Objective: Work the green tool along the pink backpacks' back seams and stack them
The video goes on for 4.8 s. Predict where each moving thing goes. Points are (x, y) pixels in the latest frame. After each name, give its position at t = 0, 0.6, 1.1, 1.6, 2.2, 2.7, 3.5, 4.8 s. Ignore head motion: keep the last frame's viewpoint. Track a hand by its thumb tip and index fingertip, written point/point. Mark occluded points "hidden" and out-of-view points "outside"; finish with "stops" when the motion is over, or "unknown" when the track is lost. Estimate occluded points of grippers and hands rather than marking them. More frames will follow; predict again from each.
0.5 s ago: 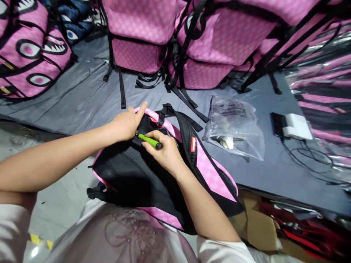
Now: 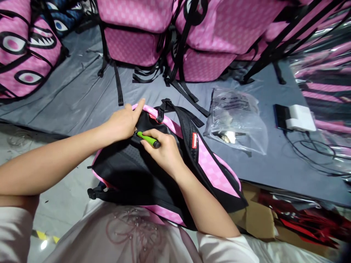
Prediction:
green pen-shaped tool: (148, 139) (149, 140) (147, 139) (183, 141) (236, 134) (252, 136) (249, 167) (137, 123)
pink and black backpack: (163, 172) (163, 171) (161, 170) (144, 170) (151, 167) (153, 168) (169, 196) (145, 175)
black printed card: hidden hidden hidden hidden hidden (240, 138) (175, 147) hidden
left hand: (135, 128)/(144, 100) (135, 127)/(143, 101) (135, 127)/(143, 101) (136, 122)/(140, 99) (138, 122)/(141, 98) (138, 123)/(141, 98) (192, 152)/(177, 137) (127, 134)/(121, 120)
right hand: (143, 142)/(141, 137) (143, 139)/(142, 137) (143, 139)/(142, 137) (179, 132)/(175, 132) (227, 134)/(237, 131) (246, 135)/(244, 137) (214, 151)/(208, 138) (135, 127)/(131, 128)

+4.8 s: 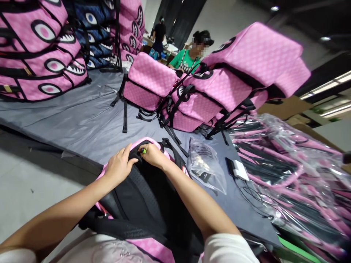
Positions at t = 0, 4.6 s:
pink and black backpack: (145, 201) (166, 46)
left hand: (134, 159)/(131, 146) (53, 5)/outside

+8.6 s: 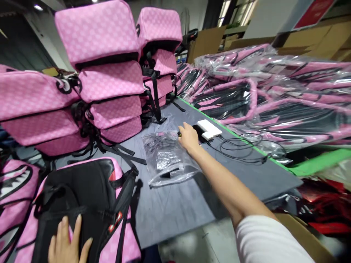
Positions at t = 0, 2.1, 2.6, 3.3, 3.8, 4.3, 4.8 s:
green pen-shaped tool: (179, 134) outside (90, 246) (92, 224) (89, 225) (93, 222) (93, 221)
pink and black backpack: hidden (70, 255) outside outside outside outside outside
right hand: (183, 136)/(180, 129) outside outside/(82, 234) (77, 230)/(90, 228) (74, 234)/(89, 228) (78, 230)/(90, 226) (78, 228)/(89, 227)

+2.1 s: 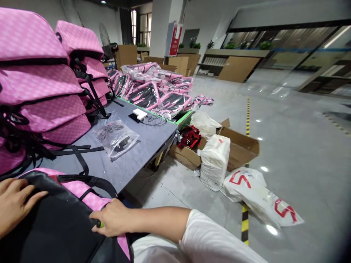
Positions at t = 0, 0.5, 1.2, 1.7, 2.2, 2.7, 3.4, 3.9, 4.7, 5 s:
green pen-shaped tool: (98, 223) (81, 184) (74, 190) (71, 192) (75, 189) (74, 189) (73, 194) (82, 251) (58, 231) (73, 243)
pink and black backpack: (60, 223) outside outside outside outside outside outside outside (92, 242) (105, 233)
right hand: (92, 230)/(90, 218) (66, 196)/(70, 187) (61, 200)/(73, 198) (59, 203)/(71, 199) (61, 200)/(72, 198) (61, 200)/(71, 199) (60, 207)/(68, 207) outside (52, 238)/(33, 240) (65, 254)/(49, 257)

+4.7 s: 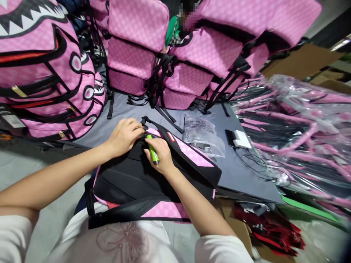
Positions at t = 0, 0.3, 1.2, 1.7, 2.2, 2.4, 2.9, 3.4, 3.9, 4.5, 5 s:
green pen-shaped tool: (152, 150) (151, 164) (160, 151) (160, 159) (157, 158) (158, 157) (159, 157) (159, 152) (154, 146) (152, 148) (152, 148)
pink and black backpack: (154, 175) (152, 178) (150, 173) (146, 169) (146, 168) (146, 168) (145, 167) (149, 166) (148, 168) (146, 168) (145, 168)
left hand: (141, 138)/(144, 132) (142, 144)/(146, 125) (144, 148)/(152, 125) (150, 151)/(167, 128) (147, 152)/(162, 130) (149, 149)/(160, 128) (146, 146)/(156, 127) (140, 144)/(152, 127) (139, 142)/(146, 126) stops
right hand: (147, 149)/(144, 140) (143, 162)/(141, 155) (152, 152)/(151, 146) (158, 164)/(158, 151) (155, 164)/(160, 150) (154, 163)/(160, 150) (155, 161)/(158, 152) (155, 151)/(152, 148) (150, 149)/(145, 147) (151, 150)/(142, 148) (151, 150)/(142, 148)

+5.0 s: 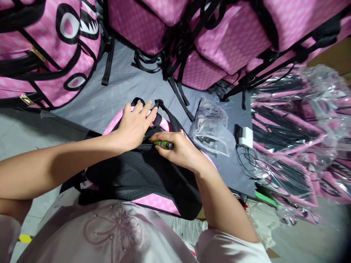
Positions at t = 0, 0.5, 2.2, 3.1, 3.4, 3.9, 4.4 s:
green pen-shaped tool: (162, 145) (163, 142) (157, 145) (145, 144) (143, 143) (144, 142) (147, 142)
pink and black backpack: (147, 165) (148, 165) (150, 168) (161, 167) stops
left hand: (145, 130)/(157, 109) (144, 128)/(156, 108) (138, 127)/(167, 112) (124, 129)/(151, 104) (125, 126)/(151, 105) stops
right hand: (160, 146)/(148, 142) (157, 144)/(151, 140) (153, 147)/(154, 146) (138, 145)/(134, 139) (136, 143)/(132, 137) (138, 142)/(133, 136) (143, 145)/(131, 137)

